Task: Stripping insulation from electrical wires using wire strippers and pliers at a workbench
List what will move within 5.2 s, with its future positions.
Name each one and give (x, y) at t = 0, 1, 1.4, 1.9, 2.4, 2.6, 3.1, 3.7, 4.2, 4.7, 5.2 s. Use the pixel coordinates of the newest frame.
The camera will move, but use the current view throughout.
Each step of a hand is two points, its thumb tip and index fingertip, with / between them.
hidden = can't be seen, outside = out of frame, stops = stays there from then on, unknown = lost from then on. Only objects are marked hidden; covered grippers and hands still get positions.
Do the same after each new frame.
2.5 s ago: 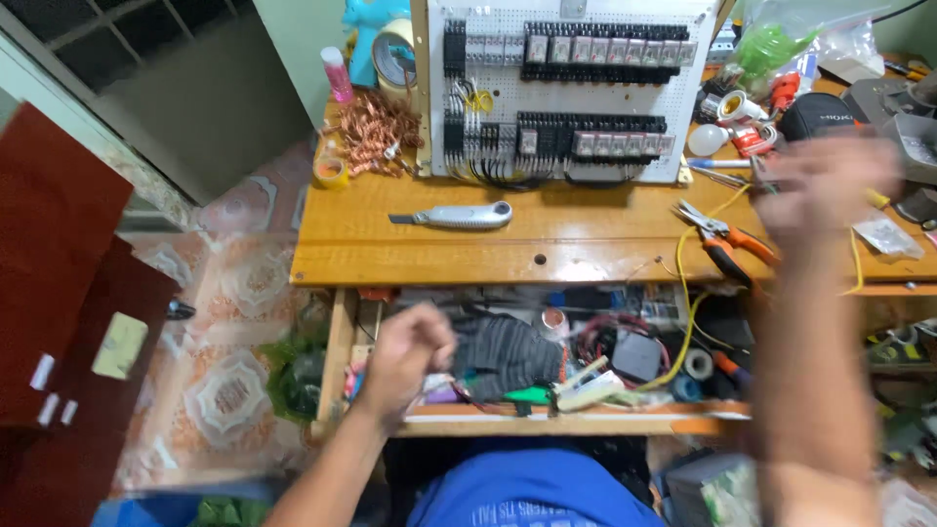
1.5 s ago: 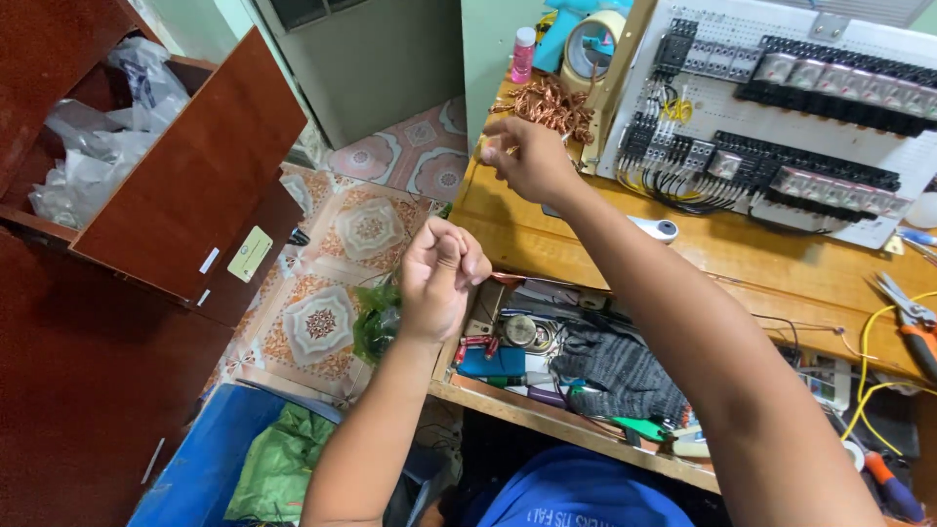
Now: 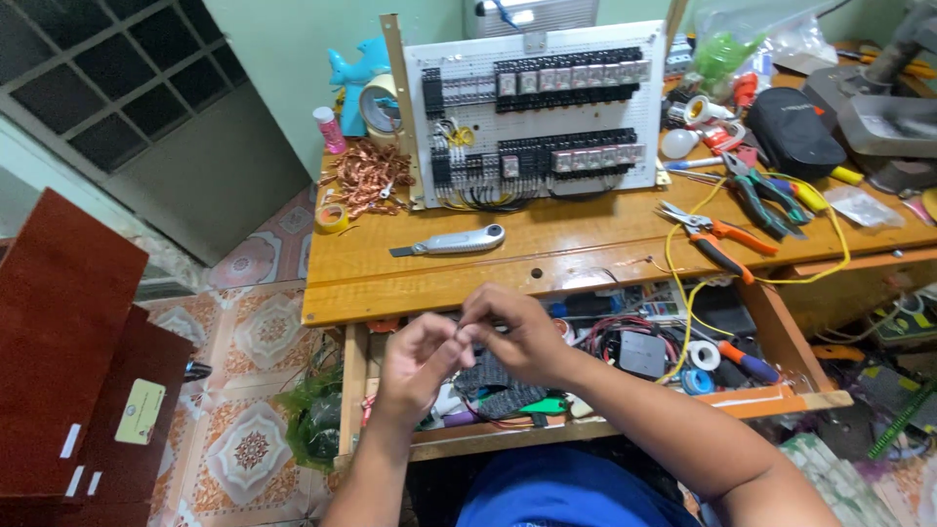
green-handled pliers: (757, 192) (750, 178) (732, 167) (604, 239) (609, 264) (603, 286) (624, 262) (619, 255) (609, 274) (608, 258) (616, 255)
thin black wire: (460, 325) (583, 195) (578, 196) (568, 198) (578, 197) (579, 202) (570, 193) stops
left hand: (464, 342)/(468, 339) (565, 264)/(561, 259) (558, 254)/(559, 248) (557, 255)/(559, 244) (588, 273)/(570, 253) (582, 271)/(566, 265) (557, 258)/(572, 245) (567, 261)/(577, 254) (579, 265)/(567, 265) (559, 257)/(569, 253) (570, 262)/(581, 258)
right hand: (460, 329)/(462, 330) (739, 206)/(762, 196) (744, 188)/(759, 194) (613, 264)/(637, 251) (623, 292)/(635, 282) (611, 305)/(612, 319) (628, 293)/(645, 286) (626, 280)/(647, 269) (620, 303)/(624, 306) (617, 287)/(636, 289) (624, 283)/(643, 274)

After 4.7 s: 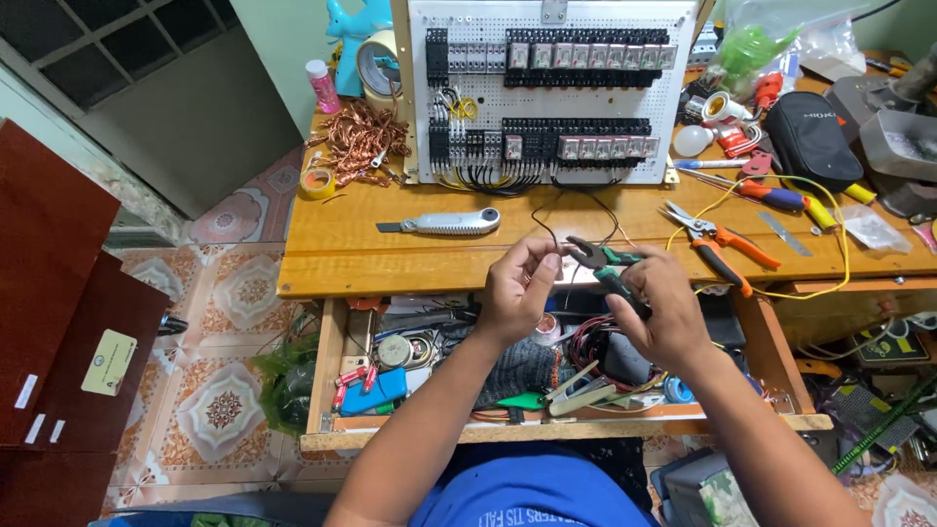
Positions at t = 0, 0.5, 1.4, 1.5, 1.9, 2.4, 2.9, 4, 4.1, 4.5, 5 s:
green-handled pliers: (606, 265) (615, 265) (593, 279) (596, 276) (606, 272) (600, 284) (575, 288) (586, 265) (588, 264) (573, 255) (565, 269)
left hand: (553, 255)/(565, 251) (564, 261)/(576, 259) (569, 266)/(551, 259) (570, 264)/(555, 256) (553, 260)/(563, 260) (583, 282)/(568, 271) (573, 263)/(549, 268) (542, 254)/(551, 258) (542, 254)/(550, 257) (527, 239)/(537, 244) (552, 259)/(514, 269)
right hand: (611, 293)/(631, 296) (618, 289)/(640, 281) (600, 305)/(605, 319) (603, 304)/(611, 314) (604, 297)/(628, 295) (601, 309)/(616, 302) (576, 313)/(587, 321) (586, 294)/(604, 290) (590, 294)/(607, 287) (579, 280)/(596, 272) (572, 293)/(586, 290)

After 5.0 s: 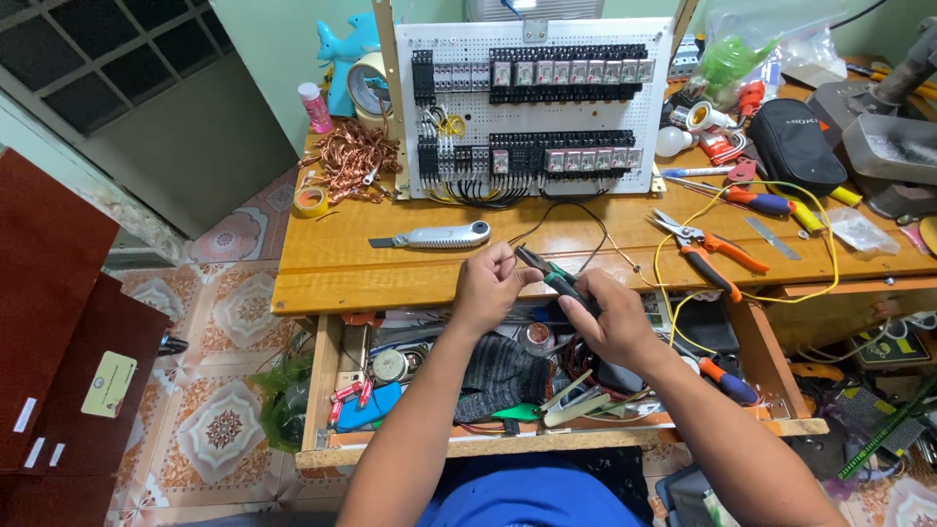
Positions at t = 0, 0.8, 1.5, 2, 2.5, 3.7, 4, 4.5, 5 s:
green-handled pliers: (556, 278) (556, 273) (569, 273) (546, 262) (550, 236) (560, 232) (549, 240) (536, 249) (527, 254)
thin black wire: (568, 203) (561, 203) (564, 206) (579, 227) (595, 242) (536, 257) (524, 265) (556, 205) (557, 210)
left hand: (543, 269)/(506, 280) (532, 254)/(522, 265) (547, 277)/(523, 281) (534, 251)/(507, 272) (531, 247)/(514, 295) (431, 213)/(432, 205) (519, 230)/(488, 204) (484, 222)/(492, 208) (467, 220)/(473, 206)
right hand: (565, 302)/(579, 299) (564, 300)/(579, 302) (578, 296)/(598, 288) (543, 291)/(559, 298) (550, 256)/(563, 274) (559, 254)/(576, 262) (547, 261)/(567, 268) (535, 274)/(556, 275) (530, 277)/(552, 280)

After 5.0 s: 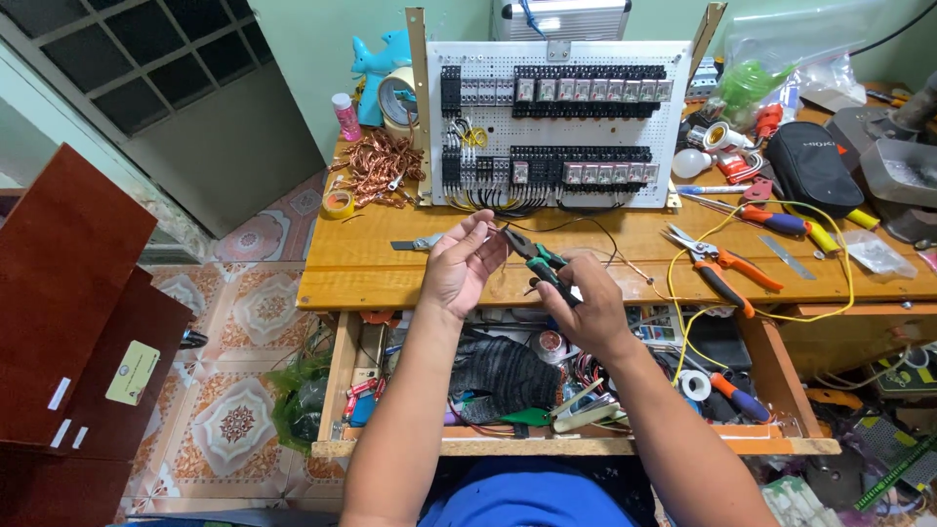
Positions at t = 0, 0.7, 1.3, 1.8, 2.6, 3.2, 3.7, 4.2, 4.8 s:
green-handled pliers: (540, 261) (552, 257) (569, 238) (565, 243) (597, 232) (614, 230) (602, 228) (569, 247) (565, 249)
thin black wire: (571, 221) (576, 216) (576, 208) (555, 202) (532, 250) (564, 251) (554, 249) (526, 263) (527, 263)
left hand: (483, 226)/(490, 213) (501, 214)/(500, 202) (527, 227)/(533, 223) (507, 228)/(515, 226) (530, 245)/(531, 238) (545, 253)/(547, 254) (556, 267)/(563, 266) (513, 234)/(518, 222) (508, 233)/(506, 218)
right hand: (542, 283)/(563, 286) (556, 276)/(572, 282) (576, 259)/(584, 272) (567, 264)/(585, 269) (593, 249)/(584, 254) (601, 246)/(598, 249) (596, 244)/(588, 252) (566, 272)/(577, 265) (557, 263)/(571, 263)

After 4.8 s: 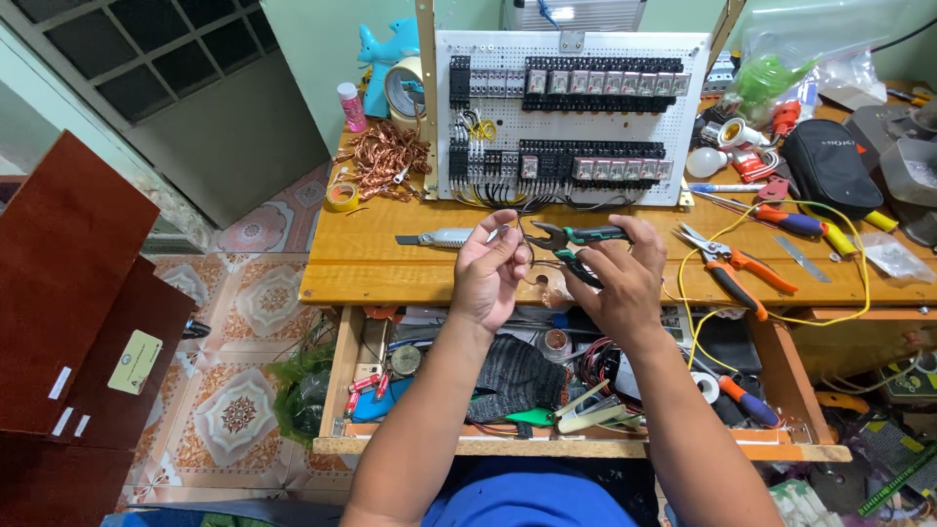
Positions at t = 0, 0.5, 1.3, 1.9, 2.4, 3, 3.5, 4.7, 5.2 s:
green-handled pliers: (572, 247) (569, 245) (549, 258) (632, 213) (427, 197) (301, 191) (316, 221) (578, 255) (580, 258)
thin black wire: (533, 261) (538, 260) (584, 226) (565, 233) (576, 268) (569, 268) (572, 219) (591, 212) (596, 215)
left hand: (514, 230)/(512, 215) (523, 237)/(523, 223) (546, 242)/(495, 262) (546, 246)/(535, 246) (508, 259)/(517, 239) (525, 247)/(527, 253) (525, 257)/(529, 260) (562, 276)/(566, 268) (565, 273)/(569, 269)
right hand: (565, 262)/(579, 261) (566, 264)/(574, 258) (554, 277)/(557, 282) (630, 230)/(618, 251) (442, 224)/(460, 216) (288, 239)/(296, 234) (340, 223)/(347, 217) (565, 261)/(587, 271) (569, 264)/(585, 273)

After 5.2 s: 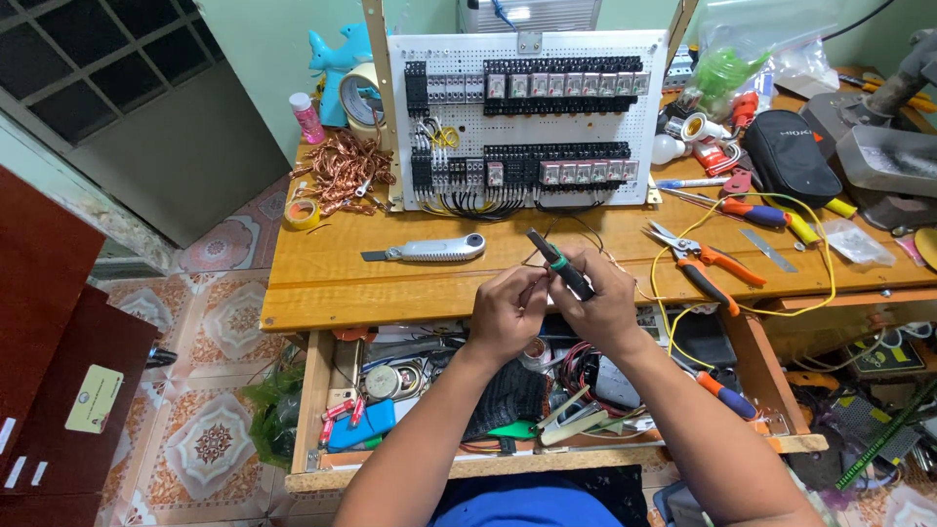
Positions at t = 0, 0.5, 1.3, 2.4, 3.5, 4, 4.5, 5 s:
green-handled pliers: (561, 265) (587, 239) (550, 259) (580, 225) (548, 258) (543, 255) (547, 263) (533, 266)
thin black wire: (574, 220) (551, 239) (552, 217) (539, 240) (562, 237) (546, 236) (557, 235) (562, 235)
left hand: (546, 282)/(551, 277) (547, 275)/(554, 279) (503, 251)/(511, 246) (501, 251)/(482, 291) (495, 242)/(508, 234) (496, 250)/(505, 236) (502, 263)/(511, 258) (529, 250)/(475, 278)
right hand: (550, 271)/(567, 280) (560, 263)/(559, 258) (551, 279)/(568, 275) (574, 243)/(568, 262) (553, 272)/(559, 284) (541, 277)/(564, 278) (550, 281)/(568, 279) (535, 285)/(545, 290)

